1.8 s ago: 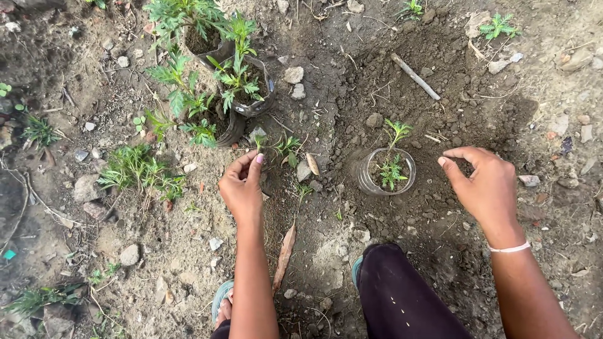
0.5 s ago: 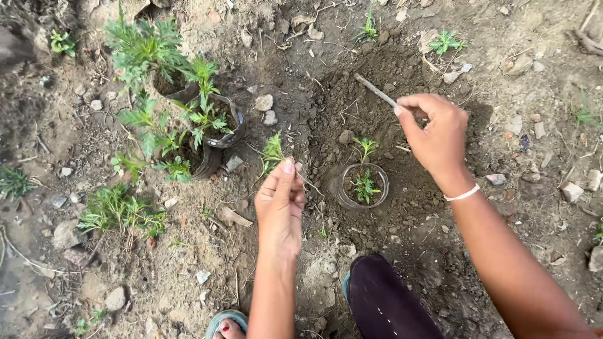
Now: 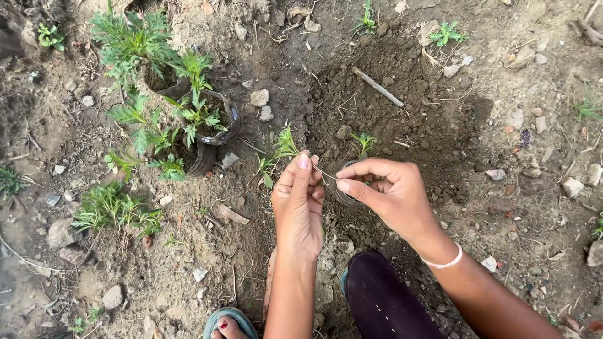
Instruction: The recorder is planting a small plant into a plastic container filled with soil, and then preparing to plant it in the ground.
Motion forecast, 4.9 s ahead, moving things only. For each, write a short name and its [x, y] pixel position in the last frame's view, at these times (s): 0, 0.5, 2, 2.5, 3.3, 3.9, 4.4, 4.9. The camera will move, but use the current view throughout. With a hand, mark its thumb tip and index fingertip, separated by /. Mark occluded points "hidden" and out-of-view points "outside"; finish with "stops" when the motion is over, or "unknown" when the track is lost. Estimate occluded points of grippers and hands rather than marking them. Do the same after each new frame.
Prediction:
small green seedling: [287, 145] [295, 144] [293, 137] [320, 127] [354, 126] [358, 131] [357, 129] [339, 130]
gray wooden stick: [378, 87] [378, 87] [376, 86] [461, 139] [403, 171] [394, 176] [382, 174] [381, 164]
left hand: [303, 159]/[308, 154] [312, 161]/[317, 157] [319, 149]/[318, 146] [343, 143]/[341, 141] [358, 143]/[356, 141] [363, 144]/[361, 138] [360, 142]/[356, 139] [346, 142]/[342, 143]
right hand: [343, 185]/[340, 175] [350, 182]/[346, 172] [378, 97]/[385, 91] [461, 139]/[468, 133] [401, 176]/[401, 165] [390, 180]/[391, 173] [379, 178]/[378, 167] [374, 168]/[384, 159]

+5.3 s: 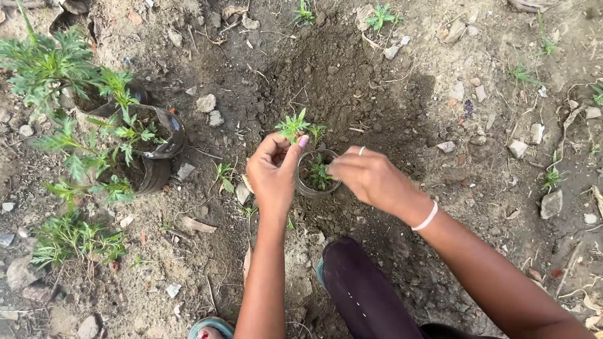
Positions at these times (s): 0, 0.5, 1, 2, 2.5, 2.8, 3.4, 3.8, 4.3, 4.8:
small green seedling: [294, 126] [345, 138] [334, 151] [337, 170] [331, 169] [336, 163] [335, 160] [337, 157] [339, 155] [331, 162]
gray wooden stick: [330, 169] [333, 178] [337, 178] [341, 183] [345, 177] [365, 167] [360, 171] [356, 170] [356, 171] [356, 182]
left hand: [302, 140]/[298, 139] [328, 145]/[329, 140] [324, 163]/[325, 143] [319, 170]/[322, 162] [313, 173]/[317, 162] [314, 168]/[318, 160] [314, 168]/[319, 155] [320, 167]/[321, 156] [318, 169]/[322, 154] [281, 170]/[281, 158]
right hand: [339, 180]/[332, 170] [350, 201]/[339, 188] [348, 197]/[342, 186] [347, 195]/[342, 185] [357, 196]/[353, 185] [383, 186]/[383, 177] [366, 177]/[366, 166] [361, 176]/[360, 165] [363, 179]/[363, 168] [370, 192]/[368, 178]

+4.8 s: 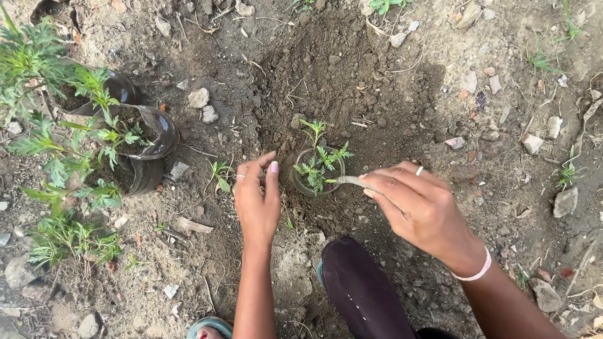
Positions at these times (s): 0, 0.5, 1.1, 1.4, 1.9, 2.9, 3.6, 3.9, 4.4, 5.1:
gray wooden stick: [352, 181] [349, 178] [329, 26] stops
handful of dark soil: hidden hidden hidden hidden [329, 97] [345, 151] [360, 146] [365, 144] [374, 170] [352, 167]
left hand: [273, 167]/[273, 155] [306, 189]/[291, 164] [301, 198]/[287, 171] [301, 201]/[283, 175] [300, 199]/[283, 173] [301, 199]/[284, 169] [302, 198]/[285, 170] [300, 199]/[283, 170] [297, 196]/[281, 164] [299, 194]/[283, 164]
right hand: [366, 194]/[364, 179] [361, 191]/[358, 179] [350, 74]/[347, 59] [295, 114]/[288, 99] [320, 104]/[320, 91] [345, 157]/[342, 143] [342, 169]/[344, 154] [352, 141]/[357, 149] [385, 126]/[376, 151] [365, 124]/[357, 153]

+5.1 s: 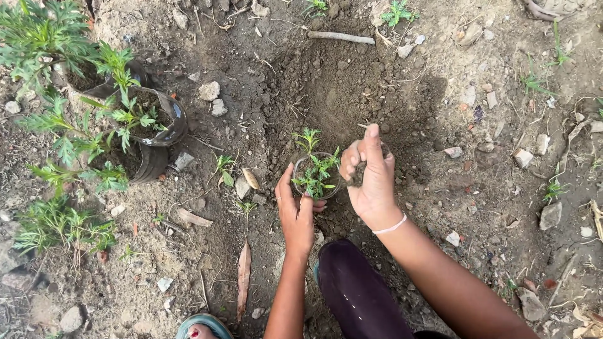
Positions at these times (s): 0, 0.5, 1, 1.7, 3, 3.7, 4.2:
handful of dark soil: [361, 170] [356, 160] [354, 159] [370, 137] [346, 179] [333, 190] [361, 169]
left hand: [304, 195]/[290, 165] [304, 195]/[290, 166] [305, 195]/[290, 166] [330, 210]/[284, 154] [317, 208]/[278, 154] [313, 183]/[287, 122] [296, 206]/[256, 161]
right hand: [376, 130]/[366, 157] [369, 124]/[361, 150] [376, 122]/[361, 149] [364, 139]/[358, 128] [345, 195]/[324, 181] [334, 204]/[316, 192] [351, 183]/[342, 172]

